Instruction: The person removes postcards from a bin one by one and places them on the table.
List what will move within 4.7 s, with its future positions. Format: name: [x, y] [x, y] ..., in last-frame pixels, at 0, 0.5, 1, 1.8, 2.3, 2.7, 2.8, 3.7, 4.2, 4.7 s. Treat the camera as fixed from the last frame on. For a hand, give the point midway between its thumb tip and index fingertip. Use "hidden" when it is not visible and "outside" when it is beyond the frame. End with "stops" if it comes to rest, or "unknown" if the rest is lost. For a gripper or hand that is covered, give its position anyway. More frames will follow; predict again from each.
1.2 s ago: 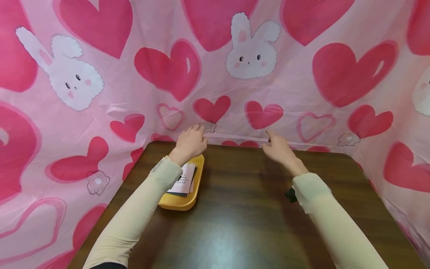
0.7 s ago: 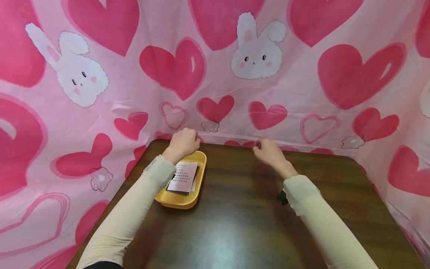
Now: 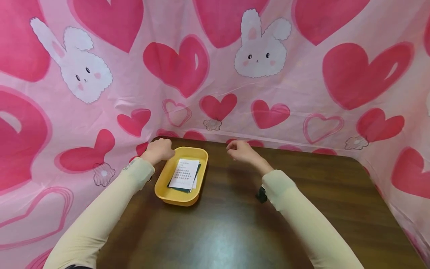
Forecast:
left hand: [169, 153] [164, 166] stops
right hand: [228, 151] [207, 152] [193, 159] [184, 169] [184, 173] unknown

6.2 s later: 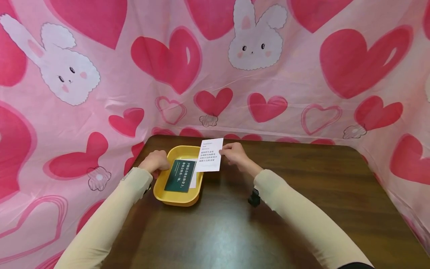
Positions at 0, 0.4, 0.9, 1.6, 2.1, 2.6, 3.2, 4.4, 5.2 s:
white postcard with dark text: [209, 155] [221, 156] [229, 160] [230, 165] [230, 166] [230, 167] [229, 166] [227, 167] [226, 167]
right hand: [219, 152] [231, 153] [239, 158] [240, 164] [241, 167] [242, 167] [243, 168] [242, 165] [239, 163]

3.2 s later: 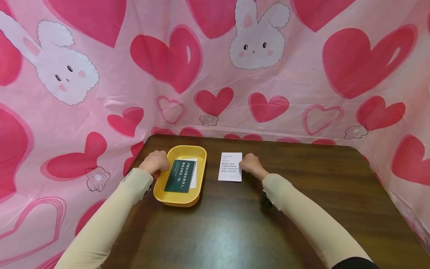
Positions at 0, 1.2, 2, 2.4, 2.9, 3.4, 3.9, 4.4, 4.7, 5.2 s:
right hand: [244, 168] [242, 165] [239, 164] [238, 165] [237, 166] [236, 164] [227, 154] [208, 152] [194, 154] [181, 158]

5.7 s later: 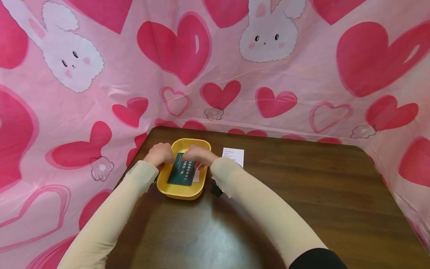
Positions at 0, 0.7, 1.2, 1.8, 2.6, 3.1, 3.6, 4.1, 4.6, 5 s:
right hand: [183, 159] [182, 166] [182, 164] [183, 163] [184, 164] [188, 164] [190, 165] stops

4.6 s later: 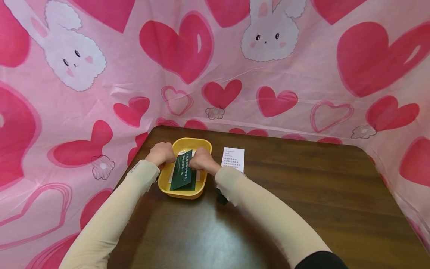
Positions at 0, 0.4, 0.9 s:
dark green postcard with lines of small white text: [182, 170] [183, 168] [191, 163]
right hand: [190, 168] [191, 166] [199, 161]

